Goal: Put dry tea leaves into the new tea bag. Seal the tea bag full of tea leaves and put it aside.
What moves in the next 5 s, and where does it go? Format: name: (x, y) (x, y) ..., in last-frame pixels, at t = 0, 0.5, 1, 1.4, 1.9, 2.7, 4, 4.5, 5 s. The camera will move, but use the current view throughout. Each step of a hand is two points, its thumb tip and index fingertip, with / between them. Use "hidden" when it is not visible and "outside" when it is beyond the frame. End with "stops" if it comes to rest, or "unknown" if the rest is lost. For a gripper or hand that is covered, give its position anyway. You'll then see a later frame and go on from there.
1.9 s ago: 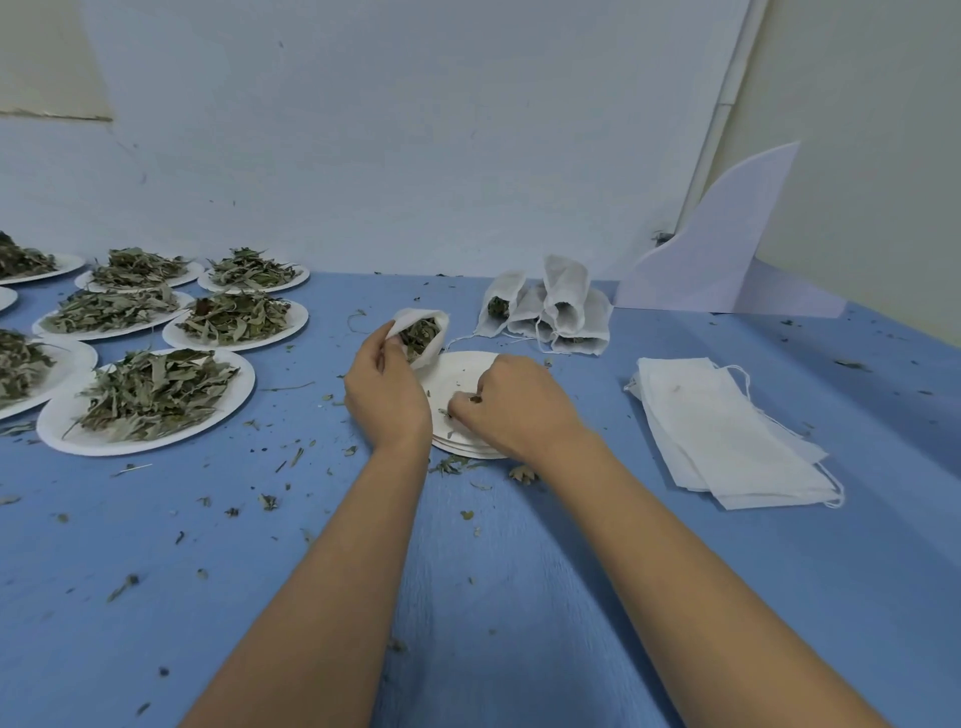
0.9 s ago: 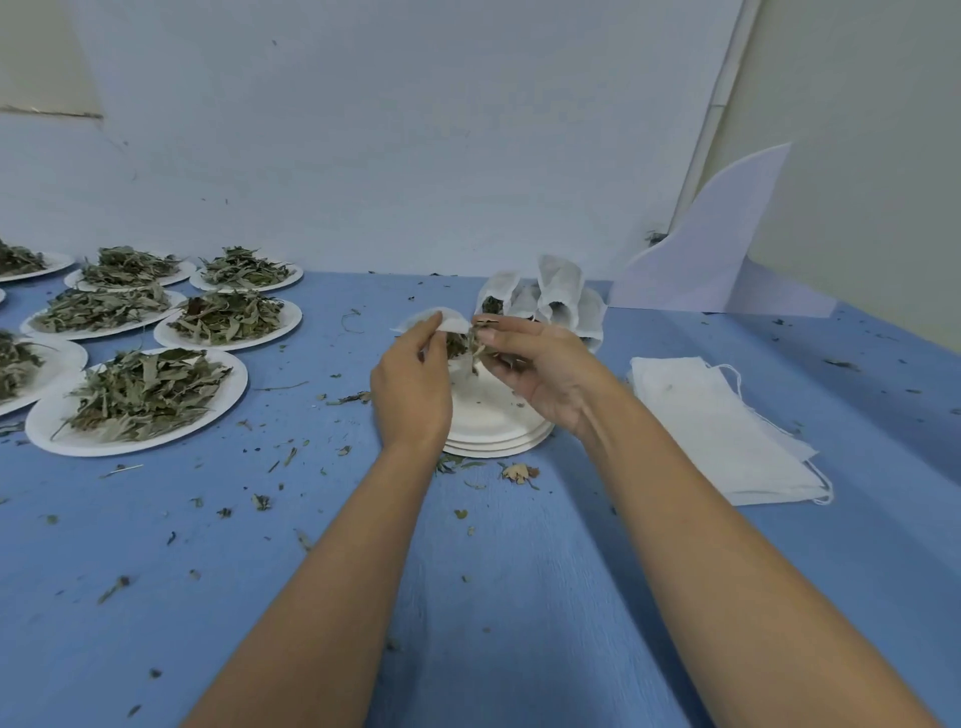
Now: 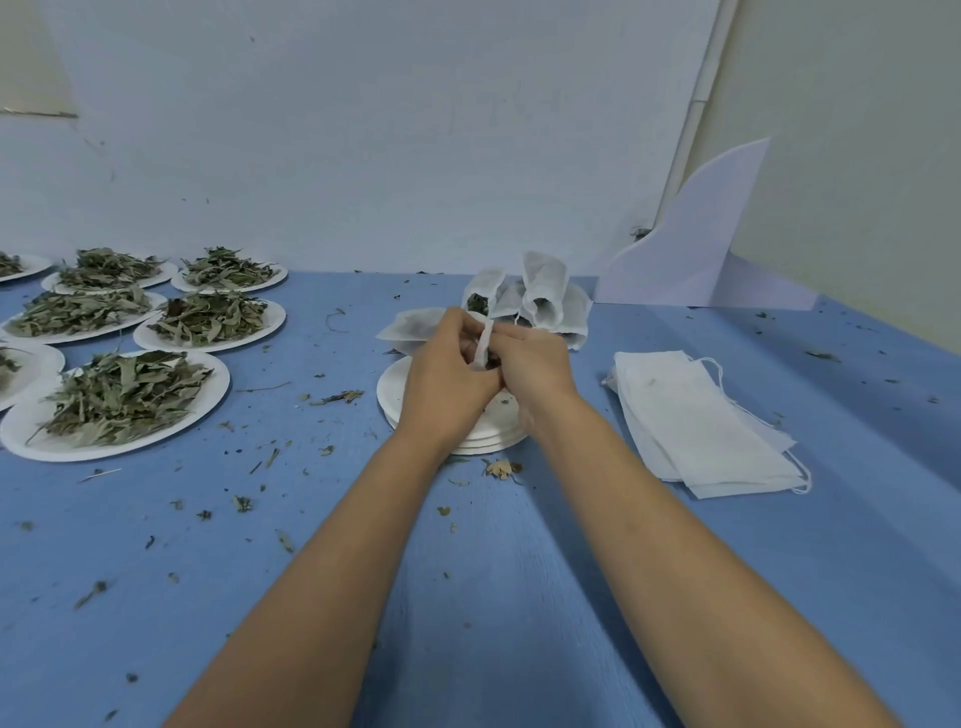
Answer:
white drawstring tea bag: (425, 326) (429, 327) (419, 326) (419, 332) (407, 333) (410, 338) (463, 334) (444, 327) (441, 332)
left hand: (501, 368)/(491, 341) (453, 351)/(442, 337) (432, 344)/(417, 327) (410, 339)/(401, 330) (394, 329)/(386, 328) (407, 331)/(386, 336) (489, 353)/(467, 338) (470, 329)/(433, 330) (477, 337)/(435, 343)
right hand: (481, 350)/(461, 336) (471, 333)/(451, 334) (448, 344)/(417, 328) (504, 334)/(494, 350) (491, 393)/(480, 398) (405, 421)/(432, 418) (486, 330)/(476, 312) (501, 304)/(489, 294) (479, 324)/(468, 322)

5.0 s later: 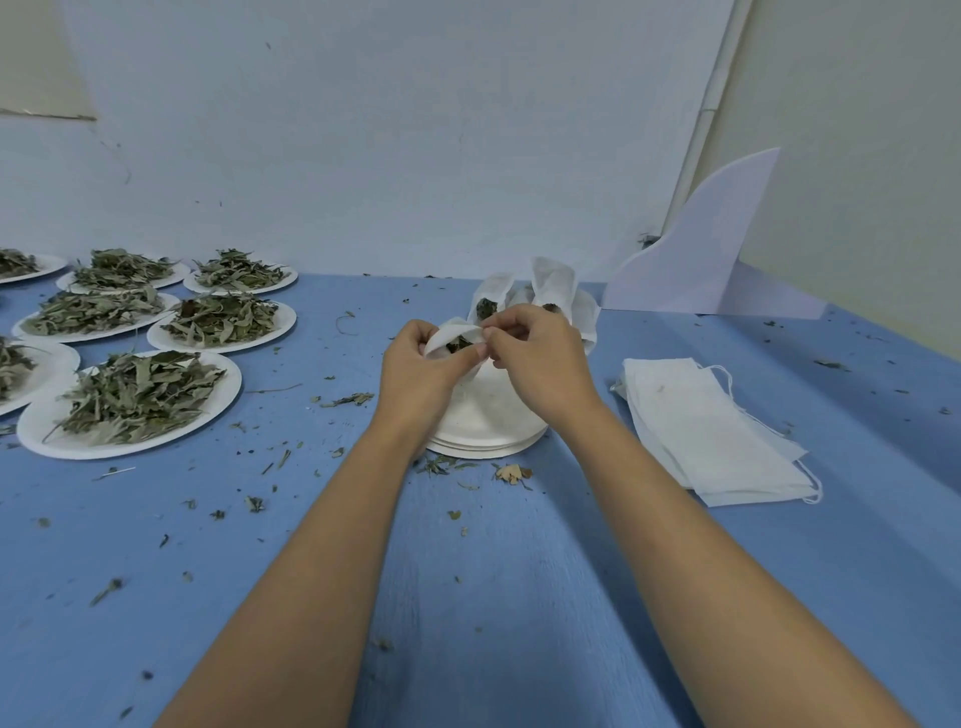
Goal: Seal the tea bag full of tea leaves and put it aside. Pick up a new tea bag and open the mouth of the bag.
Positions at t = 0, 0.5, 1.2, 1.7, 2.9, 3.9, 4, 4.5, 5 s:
white drawstring tea bag: (453, 336) (422, 344) (457, 346) (470, 332) (511, 269) (517, 274) stops
white drawstring tea bag: (709, 431) (709, 431) (709, 431) (709, 431) (709, 431) (715, 431) (714, 427) (568, 290) (491, 356)
left hand: (488, 342)/(447, 347) (428, 364)/(409, 358) (458, 344)/(450, 339) (440, 339)/(439, 321) (495, 298)/(496, 264) (624, 378)/(609, 374) (615, 375)/(608, 376) (532, 257)/(523, 253) (470, 342)/(473, 347)
right hand: (490, 329)/(480, 328) (451, 357)/(441, 357) (464, 365)/(463, 338) (506, 326)/(498, 305) (517, 291)/(529, 260) (673, 376)/(660, 347) (672, 375)/(659, 347) (603, 288)/(623, 246) (509, 355)/(503, 329)

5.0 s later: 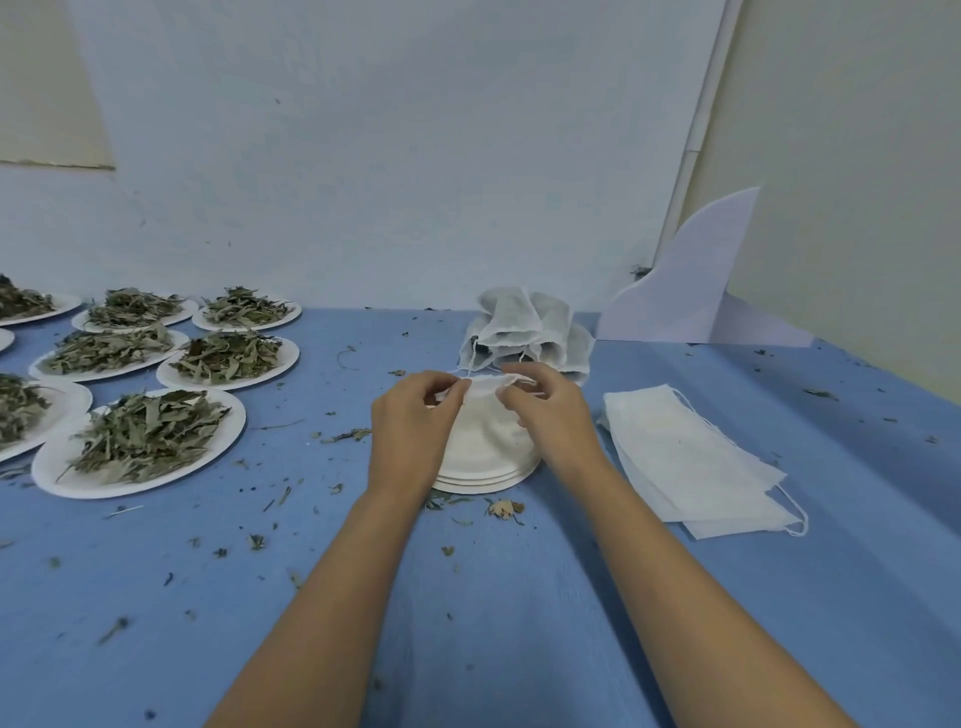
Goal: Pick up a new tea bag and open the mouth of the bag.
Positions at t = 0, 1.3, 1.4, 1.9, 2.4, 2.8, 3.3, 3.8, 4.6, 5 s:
white drawstring tea bag: (483, 393) (484, 387) (474, 386) (473, 385) (473, 372) (469, 369) (474, 364) (434, 367) (408, 356) (276, 326)
left hand: (463, 380)/(467, 385) (462, 375)/(459, 385) (450, 372)/(443, 389) (468, 401)/(463, 382) (472, 383)/(449, 378) (450, 385)/(444, 374) (442, 357)/(450, 343) (397, 393)/(410, 383) (369, 383)/(385, 375) (244, 368)/(269, 341)
right hand: (501, 392)/(495, 366) (507, 378)/(509, 371) (497, 379)/(500, 371) (487, 393)/(496, 386) (474, 380)/(489, 386) (488, 391)/(494, 366) (495, 378)/(486, 367) (459, 399)/(484, 351) (527, 377)/(525, 369) (317, 424)/(307, 434)

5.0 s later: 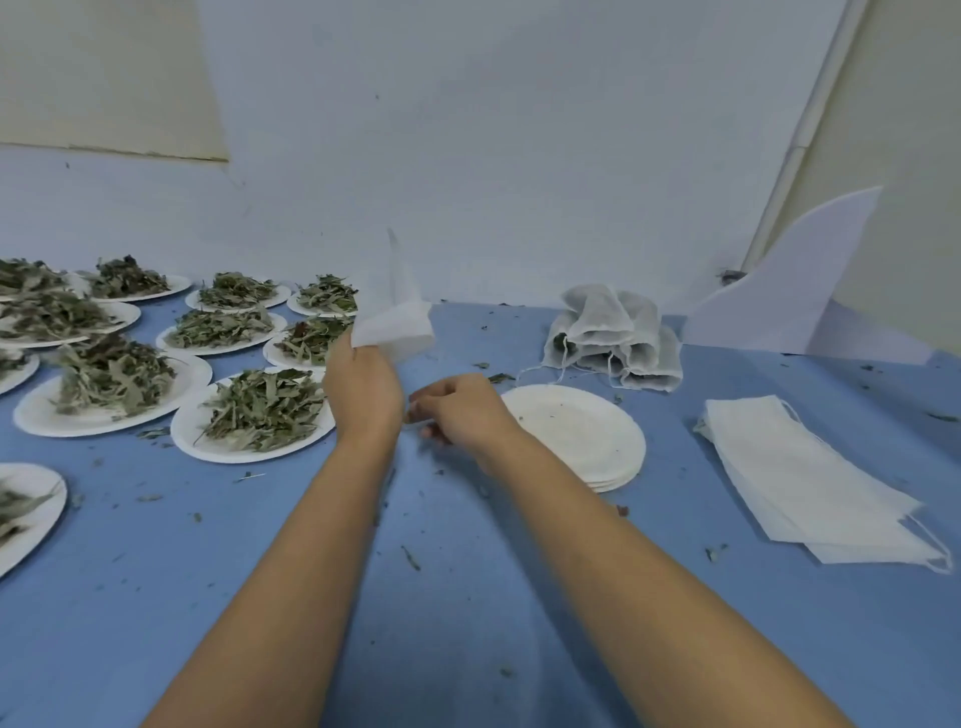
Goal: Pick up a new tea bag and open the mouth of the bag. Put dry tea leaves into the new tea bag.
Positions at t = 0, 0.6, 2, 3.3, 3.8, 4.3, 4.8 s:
white drawstring tea bag: (392, 312) (357, 310) (449, 295) (470, 345) (487, 360) (489, 361) (489, 372)
white paper plate: (261, 416) (251, 417) (563, 419) stops
heap of dry tea leaves: (266, 405) (248, 407) (568, 410) (611, 414) stops
left hand: (358, 351)/(378, 327) (316, 341)/(337, 318) (418, 321)/(434, 304) (453, 368)/(440, 385) (466, 369)/(463, 348) (456, 365)/(460, 360) (461, 358)/(461, 349)
right hand: (420, 410)/(412, 419) (367, 396)/(368, 400) (639, 410)/(645, 408) (497, 330)/(505, 341) (497, 357)/(503, 340) (498, 386)/(487, 381) (568, 353)/(559, 335)

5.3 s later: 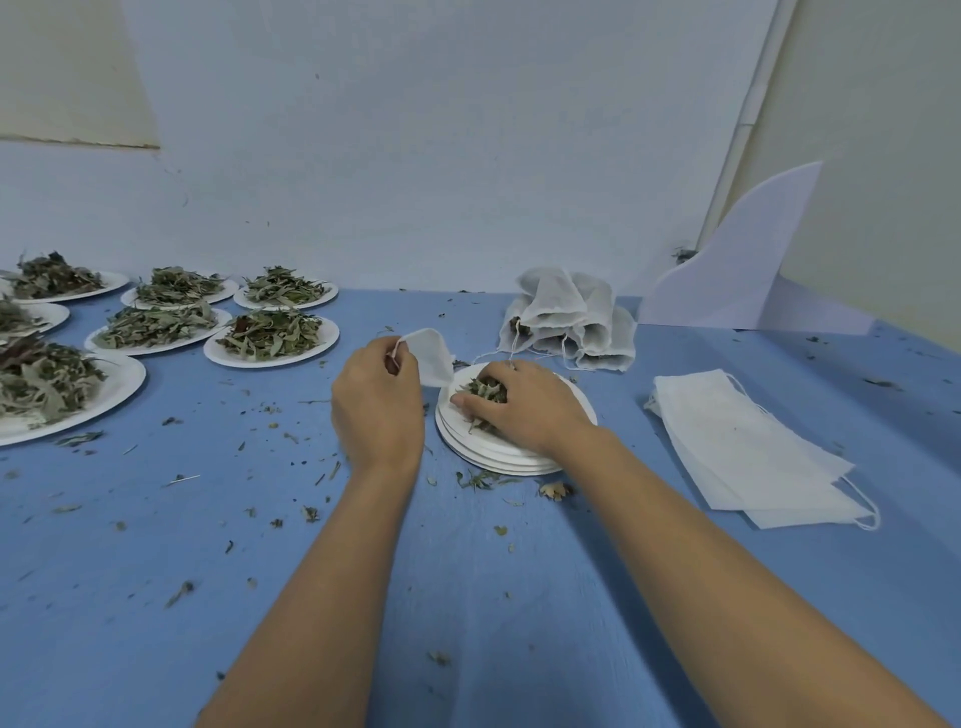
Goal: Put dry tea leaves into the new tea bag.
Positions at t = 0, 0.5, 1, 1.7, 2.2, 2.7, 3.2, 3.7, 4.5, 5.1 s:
white drawstring tea bag: (428, 356) (431, 360) (435, 363) (434, 367) (436, 370) (445, 350) (482, 363) (470, 348) (457, 339) (429, 341)
heap of dry tea leaves: (486, 398) (490, 407) (488, 397) (490, 397) (499, 391) (483, 403) (536, 354) (514, 397) (538, 389) (517, 398)
left hand: (391, 342)/(397, 339) (393, 346)/(394, 343) (397, 348)/(399, 345) (396, 349)/(397, 347) (398, 350)/(400, 348) (415, 337)/(430, 356) (457, 348)/(464, 371) (474, 351)/(479, 363) (562, 401)/(543, 360) (514, 373)/(498, 361)
right hand: (453, 397)/(476, 384) (497, 393)/(499, 386) (468, 380)/(483, 331) (493, 395)/(491, 395) (463, 381)/(486, 424) (510, 412)/(485, 399) (523, 346)/(540, 312) (503, 390)/(498, 364) (560, 321)/(511, 352) (526, 336)/(486, 365)

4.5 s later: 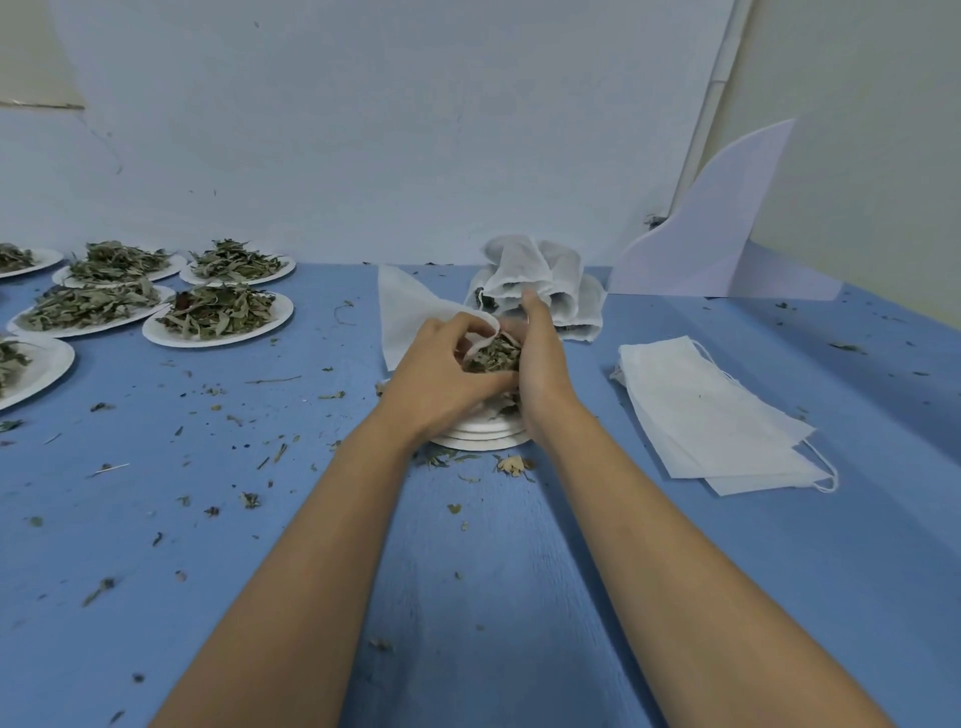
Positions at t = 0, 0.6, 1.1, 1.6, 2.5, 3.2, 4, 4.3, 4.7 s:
white drawstring tea bag: (408, 309) (378, 312) (387, 300) (432, 290) (469, 290) (447, 293) (439, 300) (470, 288) (472, 297)
heap of dry tea leaves: (495, 360) (471, 370) (461, 368) (473, 378) (479, 370) (467, 370) (445, 375) (473, 368) (477, 363)
left hand: (521, 373)/(502, 330) (471, 345)/(453, 332) (454, 339)/(437, 337) (470, 360)/(453, 345) (458, 324)/(460, 332) (458, 340)/(434, 338) (415, 343)/(405, 343) (460, 325)/(448, 330) (477, 340)/(462, 334)
right hand: (519, 289)/(470, 323) (483, 305)/(440, 336) (471, 335)/(455, 323) (497, 334)/(475, 321) (507, 333)/(494, 327) (487, 329)/(475, 324) (454, 349)/(447, 346) (496, 327)/(486, 321) (500, 329)/(491, 325)

